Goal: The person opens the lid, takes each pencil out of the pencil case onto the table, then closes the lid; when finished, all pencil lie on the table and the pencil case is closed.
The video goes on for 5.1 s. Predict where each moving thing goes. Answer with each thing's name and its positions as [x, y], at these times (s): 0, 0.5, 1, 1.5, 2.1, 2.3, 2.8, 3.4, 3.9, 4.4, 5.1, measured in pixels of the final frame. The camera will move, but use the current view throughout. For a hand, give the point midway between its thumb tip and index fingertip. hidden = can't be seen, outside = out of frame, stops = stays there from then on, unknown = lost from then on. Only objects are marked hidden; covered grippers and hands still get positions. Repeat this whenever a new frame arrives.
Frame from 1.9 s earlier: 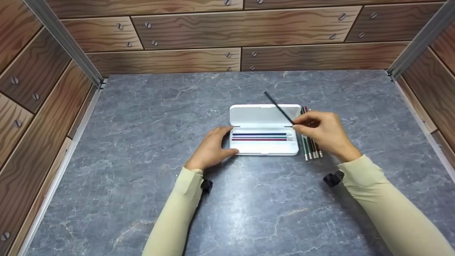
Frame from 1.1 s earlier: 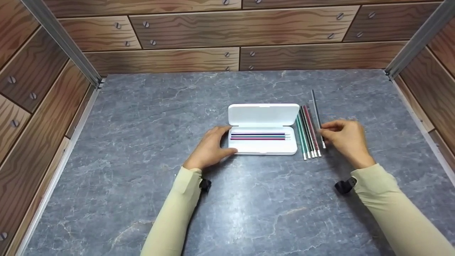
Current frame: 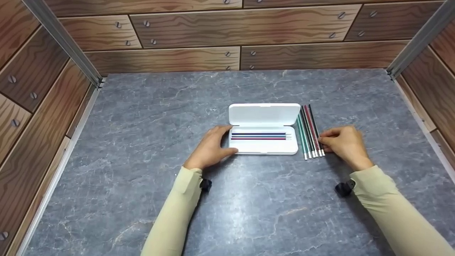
dark blue pencil: [261, 133] [261, 133] [261, 133] [259, 135] [260, 135] [263, 140] [261, 134] [269, 113] [306, 101] [322, 124] [321, 130]
right hand: [322, 141] [323, 135] [290, 135] [282, 140] [280, 140] [281, 141] [280, 140] [287, 130] [313, 121] [328, 138] [327, 141]

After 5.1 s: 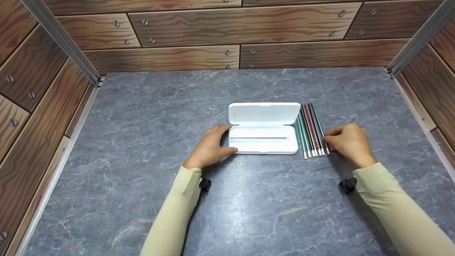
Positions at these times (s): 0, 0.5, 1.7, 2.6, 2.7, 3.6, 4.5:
teal pencil: [259, 138] [259, 138] [257, 138] [260, 137] [260, 137] [269, 121] [320, 110]
right hand: [326, 140] [325, 140] [281, 141] [282, 141] [282, 141] [293, 135] [327, 127]

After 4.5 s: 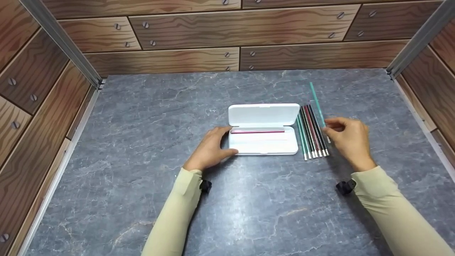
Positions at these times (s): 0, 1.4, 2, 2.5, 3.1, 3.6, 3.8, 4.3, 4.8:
teal pencil: [320, 112] [324, 131] [320, 130] [316, 127] stops
right hand: [327, 128] [330, 137] [328, 137] [321, 129] [281, 136] [281, 140] [279, 140] [277, 140] [285, 134]

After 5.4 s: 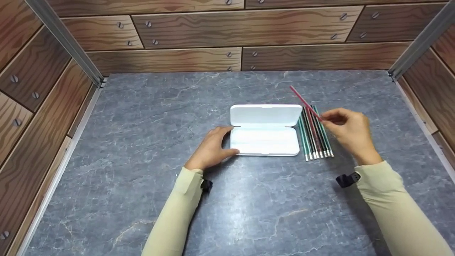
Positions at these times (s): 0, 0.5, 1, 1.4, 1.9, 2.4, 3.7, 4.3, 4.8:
red pencil: [311, 109] [331, 124] [328, 131] [327, 131] [322, 122] stops
teal pencil: hidden hidden hidden hidden hidden hidden [262, 139] [276, 121] [318, 111]
right hand: [325, 123] [341, 132] [333, 138] [331, 139] [324, 127] [281, 142] [281, 143] [297, 133] [326, 125]

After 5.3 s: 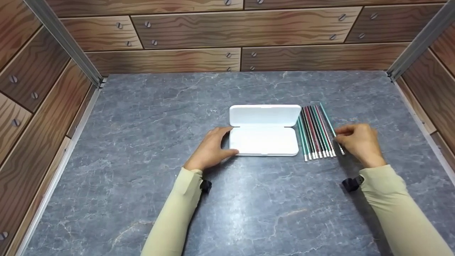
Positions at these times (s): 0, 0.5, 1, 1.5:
right hand: [338, 137] [334, 140] [323, 118] [296, 115]

